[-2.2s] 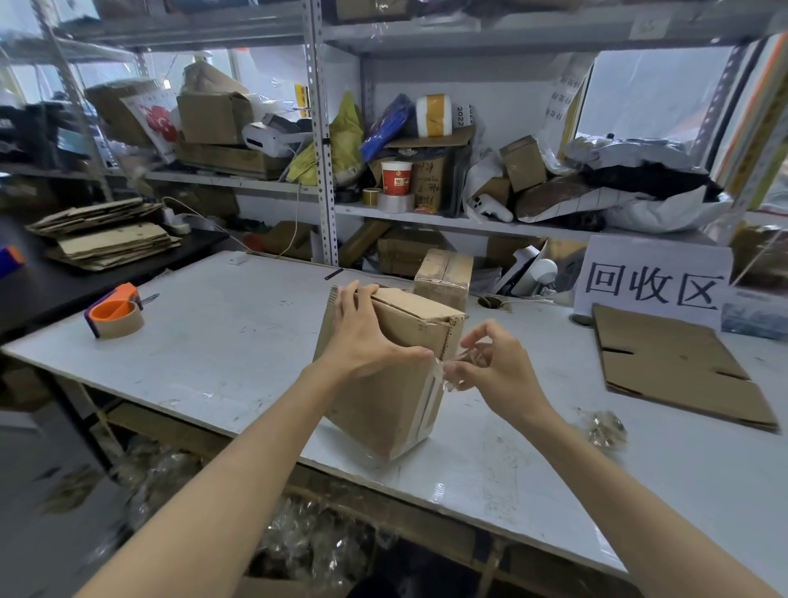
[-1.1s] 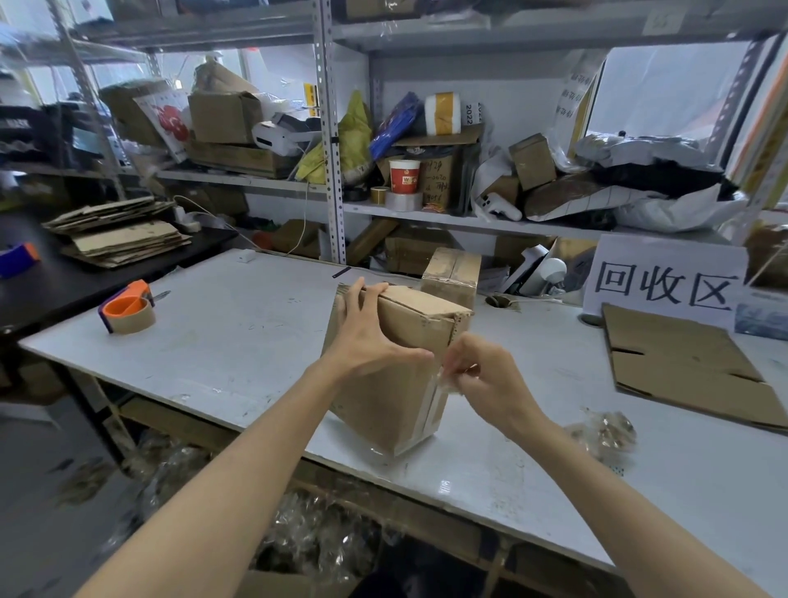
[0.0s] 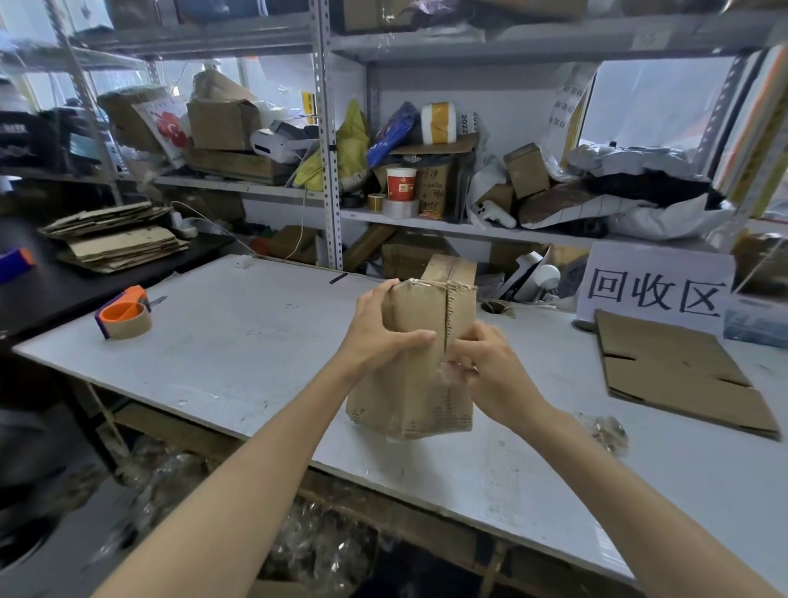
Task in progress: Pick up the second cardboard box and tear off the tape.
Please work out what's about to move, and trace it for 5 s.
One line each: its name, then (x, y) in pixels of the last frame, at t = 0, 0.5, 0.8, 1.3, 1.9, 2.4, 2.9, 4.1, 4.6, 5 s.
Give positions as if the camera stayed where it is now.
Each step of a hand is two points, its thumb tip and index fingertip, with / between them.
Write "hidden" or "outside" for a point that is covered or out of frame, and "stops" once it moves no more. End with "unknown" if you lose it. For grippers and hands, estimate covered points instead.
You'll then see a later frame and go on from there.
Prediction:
brown cardboard box: (414, 360) (410, 351) (407, 341) (403, 341) (403, 339) (403, 335) (407, 337) (405, 339) (405, 337) (405, 332)
strip of clear packing tape: (448, 367) (439, 351) (437, 363) (423, 364) (424, 373) (420, 372) (420, 382) (410, 382) (425, 376) (453, 373)
left hand: (435, 330)/(397, 279) (433, 330)/(383, 276) (418, 327)/(373, 287) (419, 336)/(370, 289) (417, 334)/(371, 290) (412, 341)/(371, 296) (416, 341)/(376, 301) (419, 335)/(380, 305) (412, 320)/(369, 282) (437, 389)/(463, 321)
right hand: (447, 362)/(450, 371) (442, 348)/(445, 344) (439, 351)/(438, 362) (424, 367)/(430, 355) (433, 360)/(432, 369) (429, 363)/(434, 361) (434, 371)/(433, 377) (416, 390)/(421, 382) (405, 381)/(431, 354) (446, 373)/(455, 367)

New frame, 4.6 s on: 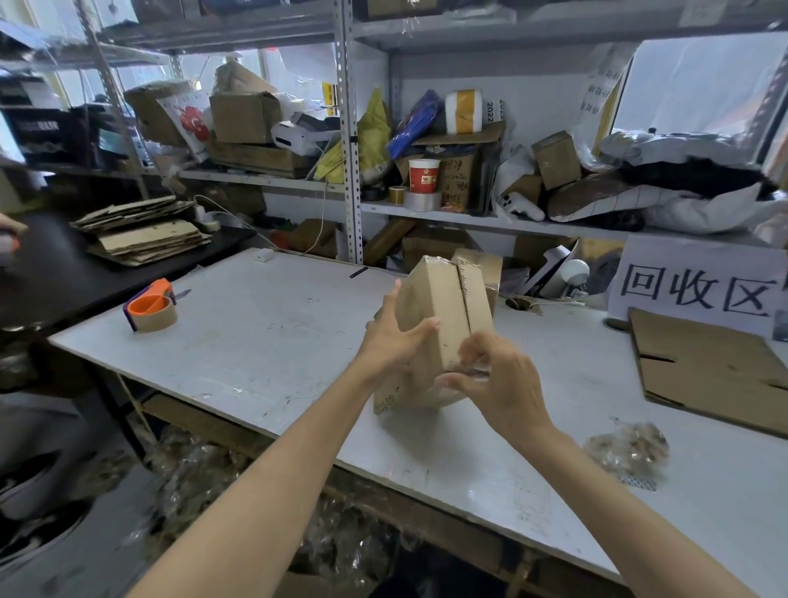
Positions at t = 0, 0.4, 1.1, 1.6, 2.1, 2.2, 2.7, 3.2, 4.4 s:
brown cardboard box: (431, 335) (432, 330) (437, 362) (446, 371) (454, 373) (451, 369) (456, 371) (468, 371) (438, 357)
strip of clear packing tape: (453, 377) (483, 375) (475, 364) (485, 364) (508, 380) (512, 380) (546, 384) (531, 371) (584, 390)
left hand: (439, 318)/(394, 278) (464, 391)/(494, 321) (458, 385)/(466, 322) (475, 363)/(470, 333) (457, 335)/(470, 312) (464, 336)/(491, 321) (482, 359)/(487, 348) (491, 359)/(496, 349) (421, 310)/(432, 301)
right hand: (433, 382)/(460, 355) (474, 374)/(485, 369) (480, 364)/(486, 360) (471, 363)/(500, 349) (520, 371)/(514, 357) (514, 371)/(514, 358) (553, 388)/(543, 379) (545, 365)/(531, 352) (576, 384)/(582, 372)

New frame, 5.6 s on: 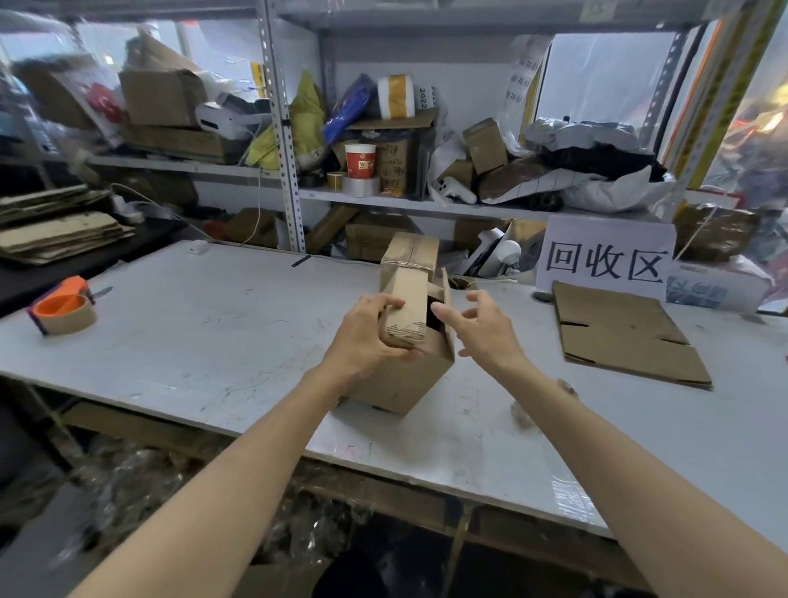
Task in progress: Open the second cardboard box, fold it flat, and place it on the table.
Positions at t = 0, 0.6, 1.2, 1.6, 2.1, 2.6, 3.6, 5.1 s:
brown cardboard box: (404, 345) (398, 300) (415, 299) (428, 293) (427, 261) (444, 278) (465, 283) (627, 327)
left hand: (422, 352)/(402, 301) (356, 265)/(361, 258) (395, 293)/(353, 258) (374, 295)/(353, 244) (336, 251)/(351, 252) (409, 285)/(372, 268) (433, 269)/(400, 219) (599, 336)/(589, 320)
right hand: (437, 303)/(464, 295) (422, 310)/(461, 296) (452, 290)/(469, 278) (489, 301)/(487, 258) (508, 302)/(504, 251) (478, 280)/(510, 272) (511, 278)/(538, 243) (667, 353)/(706, 352)

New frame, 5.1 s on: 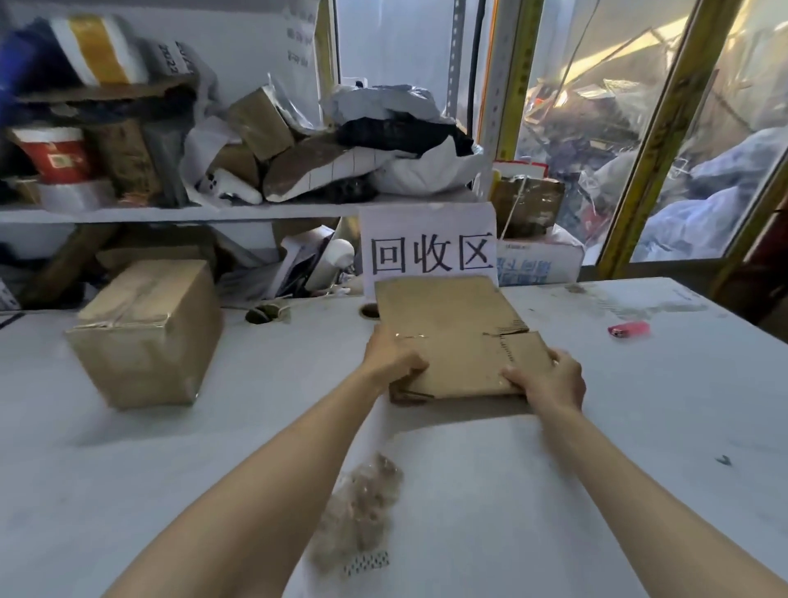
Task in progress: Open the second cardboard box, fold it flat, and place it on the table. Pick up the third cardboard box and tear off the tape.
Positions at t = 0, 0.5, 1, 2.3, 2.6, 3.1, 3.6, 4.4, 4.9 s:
brown cardboard box: (150, 333) (150, 333) (150, 333) outside outside outside outside outside outside
strip of clear packing tape: (123, 314) (123, 314) (123, 314) outside outside outside outside outside outside
left hand: (426, 363)/(414, 342) (390, 396)/(369, 358) (95, 377)/(98, 356) outside outside outside outside outside outside
right hand: (502, 367)/(540, 353) (444, 374)/(443, 351) (203, 386)/(228, 341) outside outside outside outside outside outside

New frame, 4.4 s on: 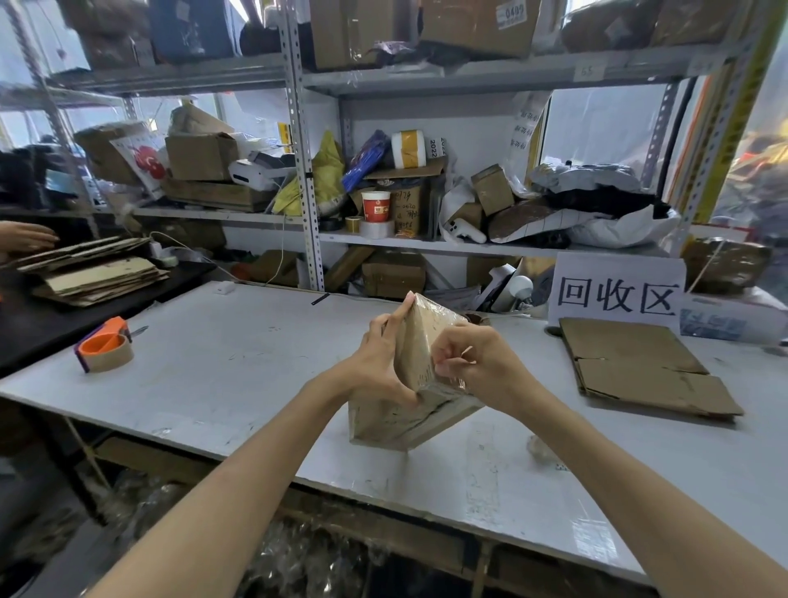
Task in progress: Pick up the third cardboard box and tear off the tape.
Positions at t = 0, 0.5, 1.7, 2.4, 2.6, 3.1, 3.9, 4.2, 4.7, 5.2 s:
brown cardboard box: (411, 374) (415, 372) (396, 366) (393, 366) (394, 366) (379, 364) (381, 366) (383, 366) (397, 363) (394, 362)
strip of clear packing tape: (437, 358) (451, 362) (450, 359) (449, 354) (447, 348) (428, 361) (412, 350) (405, 356) (425, 366) (433, 361)
left hand: (422, 400)/(410, 293) (433, 396)/(423, 290) (446, 384)/(414, 287) (445, 374)/(393, 285) (449, 381)/(394, 284) (420, 356)/(360, 283) (401, 341)/(360, 296) (388, 352)/(366, 299) (422, 353)/(391, 293) (426, 347)/(392, 292)
right hand: (442, 369)/(437, 369) (467, 362)/(461, 364) (436, 365)/(452, 364) (432, 340)/(462, 303) (430, 328)/(435, 323) (441, 351)/(441, 357) (424, 360)/(426, 342) (405, 354)/(423, 353) (436, 371)/(445, 367) (445, 346)/(457, 362)

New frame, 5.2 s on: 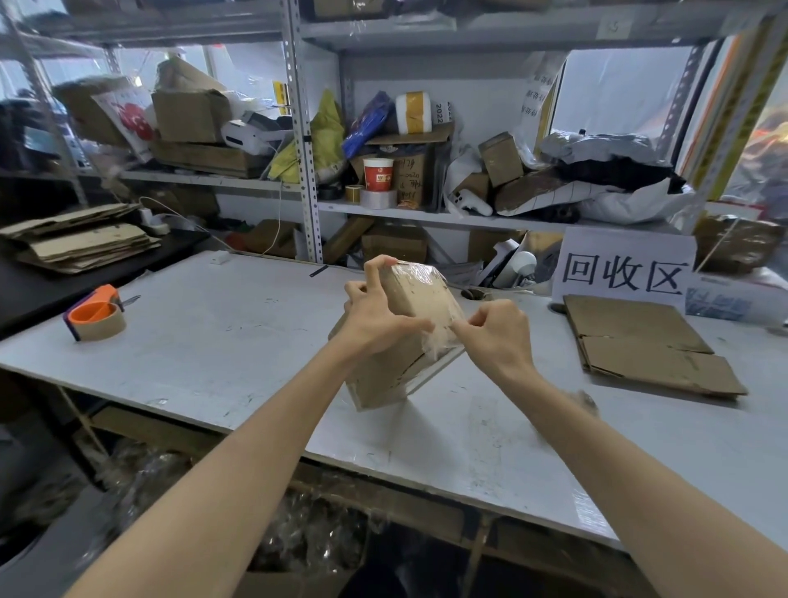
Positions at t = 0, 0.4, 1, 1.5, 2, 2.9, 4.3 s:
brown cardboard box: (399, 335) (395, 336) (394, 325) (400, 324) (409, 325) (402, 347) (391, 353)
strip of clear packing tape: (441, 335) (443, 327) (424, 357) (438, 361) (438, 344) (437, 302) (457, 283)
left hand: (433, 321)/(398, 262) (416, 308)/(381, 261) (412, 317)/(375, 271) (433, 338)/(388, 274) (423, 332)/(374, 274) (417, 334)/(344, 275) (400, 299)/(364, 283)
right hand: (453, 321)/(465, 337) (467, 304)/(470, 314) (443, 292)/(452, 309) (459, 343)/(452, 336) (436, 312)/(455, 315) (474, 311)/(463, 303) (470, 293)/(475, 281)

